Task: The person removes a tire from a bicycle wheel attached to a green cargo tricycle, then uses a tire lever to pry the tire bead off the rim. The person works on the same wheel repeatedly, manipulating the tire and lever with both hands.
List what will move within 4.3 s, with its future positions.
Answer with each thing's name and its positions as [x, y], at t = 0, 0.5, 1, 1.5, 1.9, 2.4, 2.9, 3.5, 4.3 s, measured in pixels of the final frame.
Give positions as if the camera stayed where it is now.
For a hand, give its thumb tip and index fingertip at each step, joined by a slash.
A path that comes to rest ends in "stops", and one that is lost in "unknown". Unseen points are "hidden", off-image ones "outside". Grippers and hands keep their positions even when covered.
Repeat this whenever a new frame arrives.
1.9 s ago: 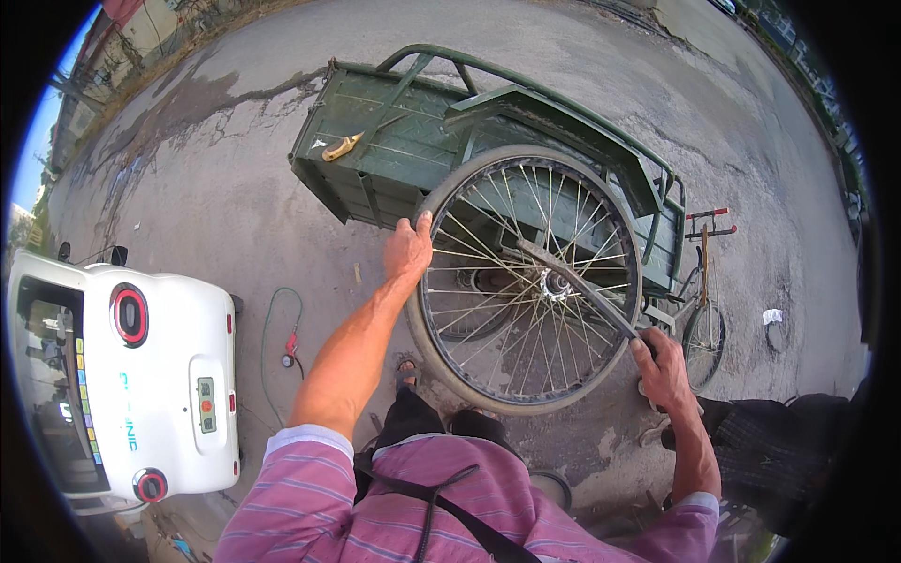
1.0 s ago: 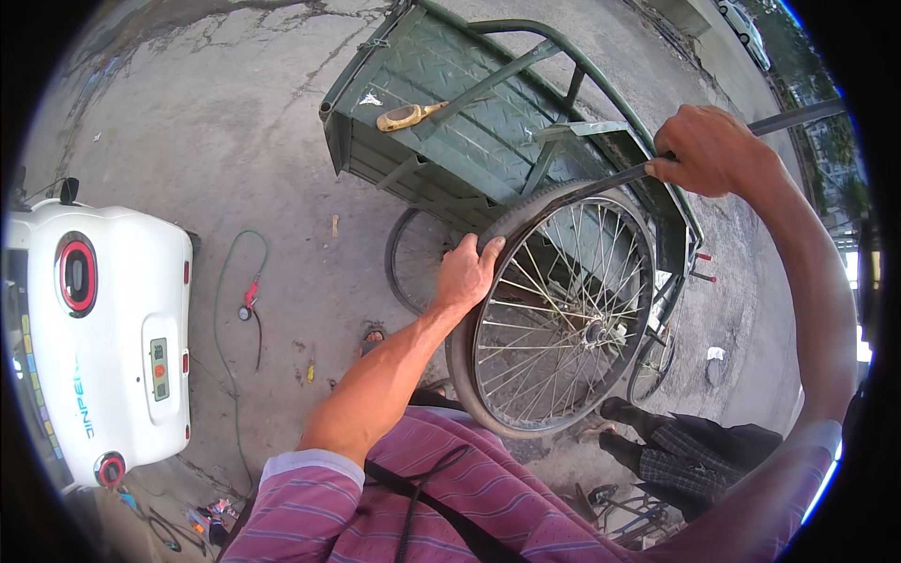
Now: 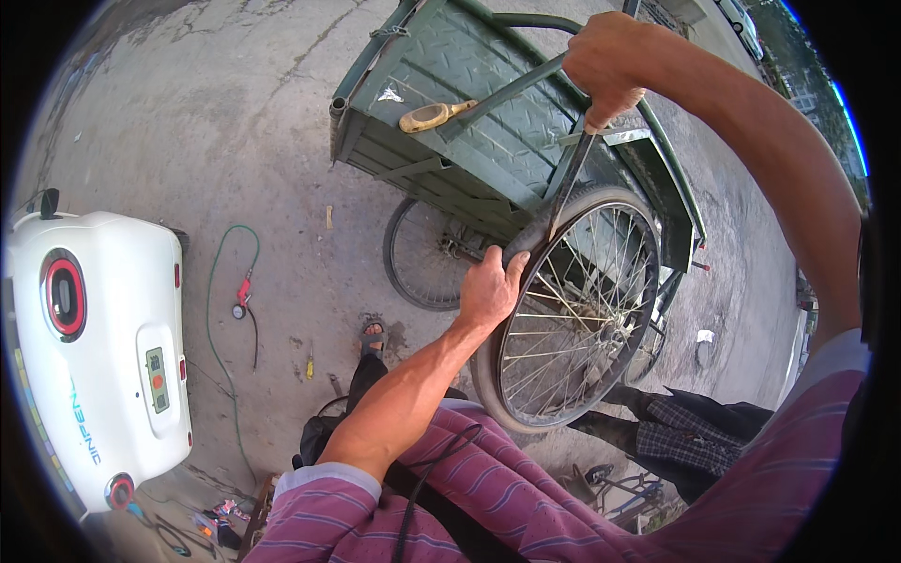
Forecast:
long metal tire lever: [591, 127] [551, 117] [634, 125] [657, 288] [650, 159] [653, 207] [651, 190] [649, 210] [651, 223]
left hand: [525, 254]/[499, 267] [529, 253]/[503, 264] [537, 254]/[511, 264] [515, 238]/[521, 255] [522, 243]/[515, 268] [531, 223]/[525, 248] [517, 285]/[486, 267] [512, 287]/[490, 277] [512, 281]/[496, 275]
right hand: [596, 123]/[618, 90] [559, 119]/[568, 81] [617, 168]/[647, 142] [645, 288]/[666, 295] [629, 188]/[661, 168] [641, 217]/[665, 213] [649, 195]/[674, 193] [641, 218]/[659, 213] [632, 235]/[656, 225]

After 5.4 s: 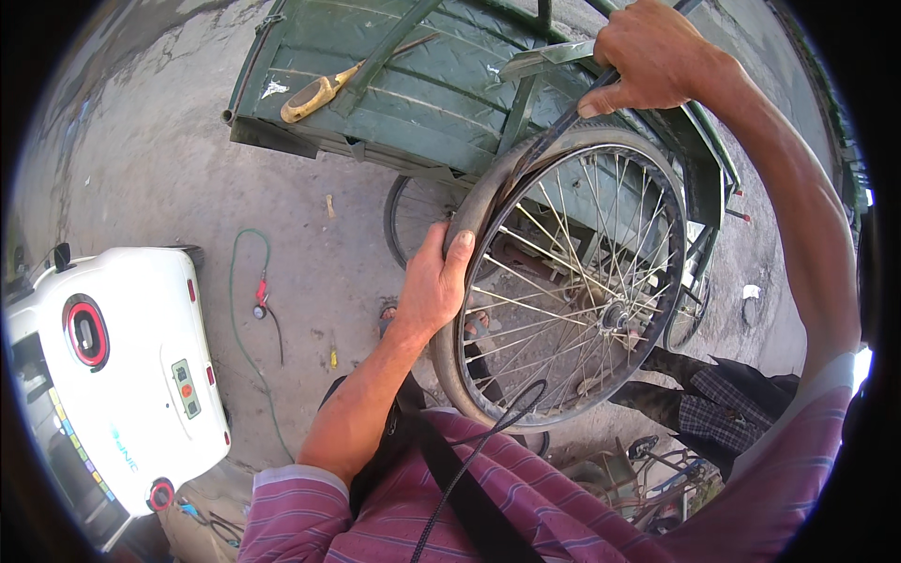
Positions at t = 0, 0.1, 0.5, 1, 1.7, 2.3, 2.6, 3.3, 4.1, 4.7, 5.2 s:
long metal tire lever: [597, 91] [644, 111] [671, 140] [635, 99] [700, 158] [684, 137] [695, 156] [681, 180] [659, 138] [658, 122] [628, 103]
left hand: [465, 232]/[464, 237] [474, 226]/[467, 233] [487, 220]/[460, 211] [464, 282]/[450, 269] [496, 195]/[465, 203] [496, 189]/[465, 209] [507, 180]/[473, 196] [502, 186]/[477, 200] [491, 202]/[468, 221] [470, 250]/[457, 261] [469, 276]/[453, 283]
right hand: [584, 121]/[640, 81] [618, 134]/[671, 115] [636, 159]/[682, 153] [612, 124]/[660, 96] [663, 160]/[702, 174] [660, 141]/[695, 151] [672, 157]/[699, 168] [656, 184]/[690, 186] [631, 153]/[676, 151] [631, 141]/[677, 130] [606, 127]/[658, 96]

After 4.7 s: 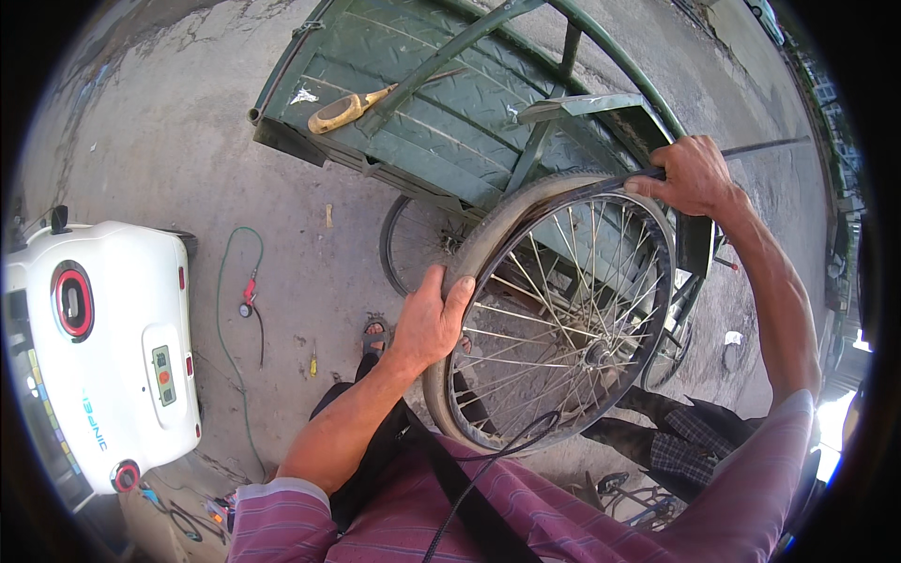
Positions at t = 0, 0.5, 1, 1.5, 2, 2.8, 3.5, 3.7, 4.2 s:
spoked wheel with gray tire: [553, 311] [549, 312] [550, 319] [534, 324] [527, 327] [538, 328] [536, 329] [542, 326] [552, 326]
long metal tire lever: [655, 173] [629, 155] [643, 201] [619, 179] [613, 198] [590, 148] [643, 256] [652, 234] [634, 162]
left hand: [466, 279]/[452, 288] [463, 303]/[446, 308] [465, 310]/[445, 309] [470, 291]/[449, 292] [458, 286]/[454, 297] [458, 317]/[448, 307] [456, 284]/[462, 293] [461, 258]/[462, 278] [458, 322]/[445, 304]
right hand: [627, 190]/[671, 181] [606, 176]/[657, 150] [611, 218]/[655, 211] [591, 212]/[649, 179] [580, 236]/[638, 207] [570, 179]/[625, 142] [600, 278]/[654, 266] [600, 254]/[658, 245] [596, 193]/[654, 164]

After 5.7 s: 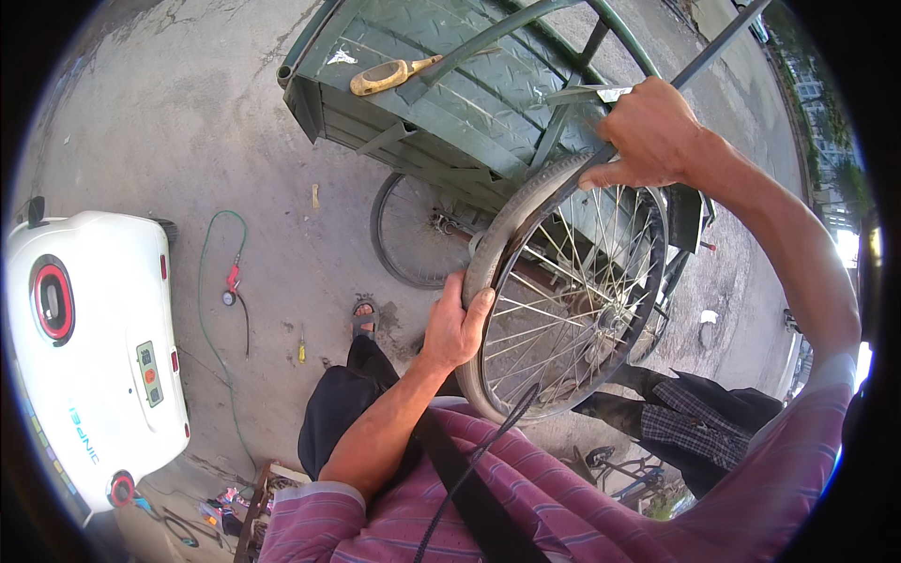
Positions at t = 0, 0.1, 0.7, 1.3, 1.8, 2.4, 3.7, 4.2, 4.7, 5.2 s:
long metal tire lever: [619, 141] [626, 159] [646, 180] [588, 151] [638, 171] [588, 146] [593, 123] [595, 117] [642, 183] [582, 143]
left hand: [489, 292]/[473, 276] [487, 291]/[474, 276] [476, 312]/[461, 299] [479, 326]/[467, 314] [485, 275]/[469, 277] [485, 284]/[473, 286] [478, 306]/[467, 301] stops
right hand: [588, 184]/[636, 146] [598, 199]/[643, 172] [611, 205]/[651, 187] [567, 197]/[611, 147] [611, 192]/[652, 172] [565, 197]/[609, 139] [588, 151]/[626, 106] [587, 147]/[622, 99] [608, 209]/[649, 187] [565, 189]/[603, 130]

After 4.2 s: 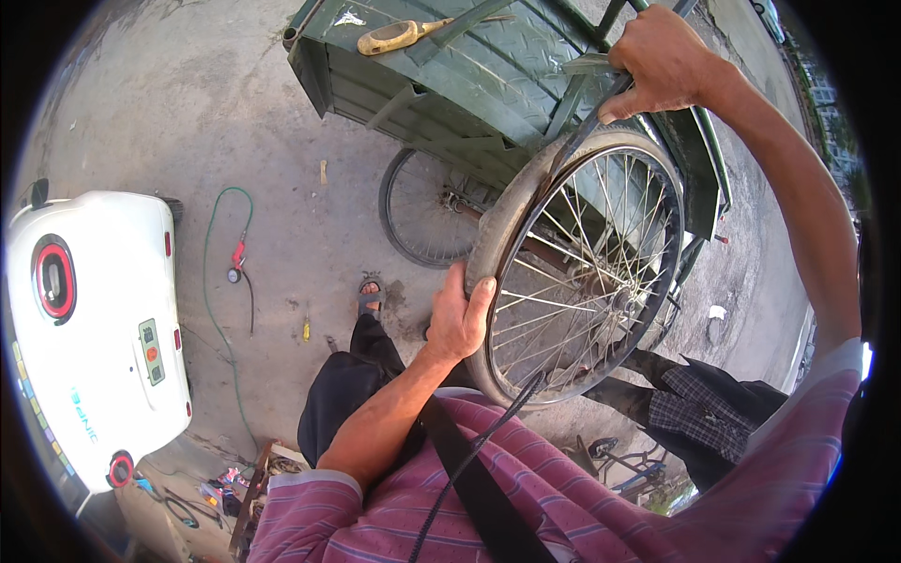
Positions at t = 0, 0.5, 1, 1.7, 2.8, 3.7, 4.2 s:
long metal tire lever: [617, 89] [663, 161] [603, 114] [635, 127] [650, 158] [653, 172] [632, 129]
left hand: [489, 278]/[481, 270] [490, 272]/[481, 269] [492, 277]/[484, 272] [490, 252]/[486, 254] [490, 268]/[483, 271] [494, 222]/[490, 241] [488, 281]/[478, 274]
right hand: [608, 118]/[644, 73] [628, 185]/[670, 167] [584, 161]/[625, 102] [609, 158]/[652, 125] [613, 186]/[657, 155] [612, 197]/[661, 175] [606, 162]/[650, 126]

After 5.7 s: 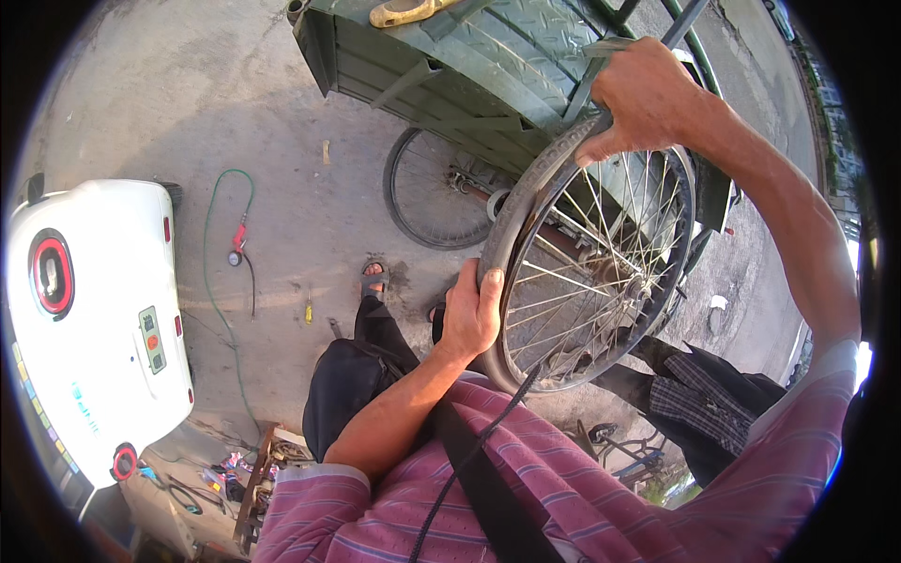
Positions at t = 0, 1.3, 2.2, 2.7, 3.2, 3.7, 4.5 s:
long metal tire lever: [611, 115] [654, 135] [616, 102] [669, 174] [649, 114] [612, 108] [668, 147]
left hand: [493, 271]/[492, 275] [511, 200]/[505, 228] [502, 272]/[487, 266] [502, 266]/[493, 262] [507, 247]/[491, 248] [512, 232]/[493, 244] [511, 260]/[487, 247]
right hand: [592, 167]/[636, 111] [613, 166]/[661, 129] [602, 122]/[642, 72] [619, 198]/[670, 174] [617, 150]/[670, 119] [596, 152]/[639, 96] [626, 172]/[677, 151]

